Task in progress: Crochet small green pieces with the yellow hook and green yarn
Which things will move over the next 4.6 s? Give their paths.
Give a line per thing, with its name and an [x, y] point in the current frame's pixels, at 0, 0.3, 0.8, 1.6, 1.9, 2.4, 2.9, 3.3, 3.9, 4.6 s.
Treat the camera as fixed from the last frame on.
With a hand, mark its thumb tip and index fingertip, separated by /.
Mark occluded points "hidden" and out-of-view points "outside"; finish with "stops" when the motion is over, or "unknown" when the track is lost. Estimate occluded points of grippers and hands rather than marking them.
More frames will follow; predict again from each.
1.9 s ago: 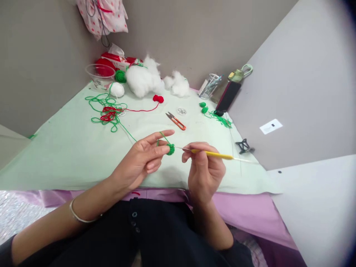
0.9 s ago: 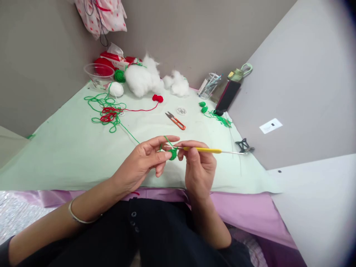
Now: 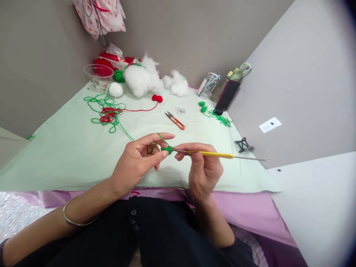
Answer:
yellow crochet hook: [214, 154] [189, 175] [188, 170] [207, 143] [200, 170] [202, 151] [207, 140] [205, 157] [199, 163] [200, 149]
right hand: [193, 152]/[183, 147] [179, 156]/[172, 150] [176, 153]/[170, 147] [197, 142]/[187, 143] [178, 158]/[171, 150] [190, 147]/[182, 145] [200, 139]/[191, 143] [184, 150]/[180, 144] [182, 151]/[178, 143] [185, 144]/[179, 143]

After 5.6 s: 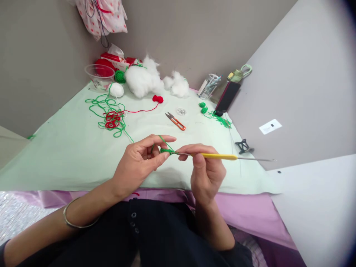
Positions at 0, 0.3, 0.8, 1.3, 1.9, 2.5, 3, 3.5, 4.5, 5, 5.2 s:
yellow crochet hook: [218, 156] [185, 186] [210, 157] [208, 158] [202, 155] [205, 148] [208, 144] [179, 183] [201, 154] [214, 154] [184, 182]
left hand: [172, 152]/[176, 141] [176, 154]/[175, 134] [174, 150]/[175, 135] [177, 151]/[179, 137] [179, 154]/[181, 138] [178, 156]/[182, 141] [174, 151]/[180, 140] [175, 152]/[176, 136] [175, 152]/[178, 138] [172, 154]/[176, 137] [175, 153]/[174, 132]
right hand: [195, 152]/[184, 151] [175, 160]/[169, 156] [191, 151]/[183, 149] [182, 152]/[175, 148] [183, 151]/[176, 149] [192, 146]/[184, 148] [198, 143]/[189, 147] [174, 160]/[166, 156] [187, 148]/[180, 145] [193, 152]/[183, 150] [174, 159]/[166, 154]

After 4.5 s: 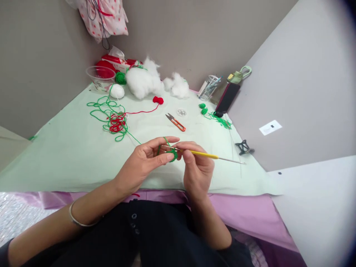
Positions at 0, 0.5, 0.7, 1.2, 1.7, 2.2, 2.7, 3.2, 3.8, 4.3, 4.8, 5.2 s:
yellow crochet hook: [201, 154] [214, 154] [185, 182] [207, 153] [204, 152] [214, 156] [215, 154] [218, 155] [213, 148] [213, 159] [181, 181] [204, 155]
right hand: [188, 148]/[181, 146] [193, 152]/[184, 150] [175, 160]/[167, 155] [186, 149]/[178, 146] [191, 147]/[183, 146] [194, 153]/[183, 150] [197, 151]/[188, 149] [196, 150]/[186, 146] [198, 148]/[187, 148] [192, 153]/[183, 149] [175, 157]/[170, 152] [190, 149]/[183, 147]

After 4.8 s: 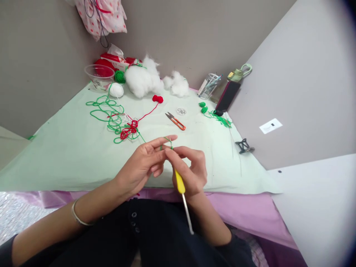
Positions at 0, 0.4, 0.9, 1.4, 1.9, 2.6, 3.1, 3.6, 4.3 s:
yellow crochet hook: [180, 180] [203, 153] [214, 153] [190, 183] [211, 150] [191, 184] [206, 155] [204, 154] [180, 182]
left hand: [177, 148]/[179, 139] [176, 152]/[181, 139] [173, 154]/[176, 137] [174, 158]/[173, 132] [174, 153]/[175, 129] [175, 154]/[171, 127] [176, 153]/[175, 131] [174, 150]/[177, 135] [174, 154]/[173, 132]
right hand: [174, 156]/[168, 151] [189, 147]/[182, 145] [196, 151]/[184, 149] [175, 162]/[167, 156] [194, 148]/[183, 145] [175, 161]/[167, 154] [183, 150]/[174, 146] [190, 148]/[181, 145] [173, 160]/[166, 153]

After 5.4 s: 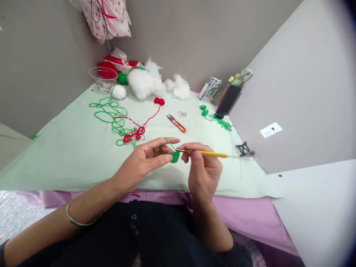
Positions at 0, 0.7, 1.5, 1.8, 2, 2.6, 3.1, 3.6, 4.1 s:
yellow crochet hook: [209, 154] [182, 185] [199, 172] [206, 155] [208, 150] [212, 164] [207, 157] [212, 155] [214, 153]
green crochet piece with yarn: [175, 156] [167, 155] [173, 155] [172, 153] [172, 153] [168, 151] [174, 154] [172, 154] [170, 153]
left hand: [176, 156]/[181, 141] [176, 157]/[176, 134] [175, 148]/[178, 141] [176, 150]/[179, 136] [175, 152]/[180, 137] [174, 153]/[176, 135] [178, 152]/[179, 136] [176, 148]/[178, 140] [175, 154]/[177, 139]
right hand: [192, 149]/[182, 147] [175, 162]/[168, 156] [184, 156]/[179, 150] [193, 149]/[185, 147] [194, 148]/[186, 146] [188, 158]/[178, 152] [193, 151]/[183, 148] [194, 152]/[185, 149] [200, 151]/[188, 149]

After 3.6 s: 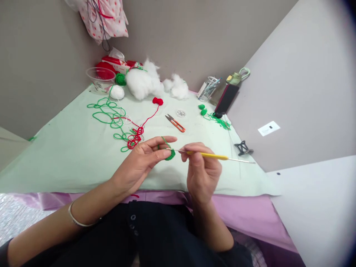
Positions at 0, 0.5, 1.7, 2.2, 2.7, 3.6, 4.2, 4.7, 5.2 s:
yellow crochet hook: [210, 155] [212, 153] [211, 152] [211, 150] [184, 185] [201, 156] [200, 177] [204, 157] [208, 154]
right hand: [192, 152]/[183, 149] [198, 151]/[186, 149] [193, 150]/[184, 147] [197, 149]/[186, 150] [177, 161]/[170, 156] [190, 150]/[182, 148] [179, 162]/[172, 155] [189, 151]/[180, 148] [194, 150]/[185, 148]

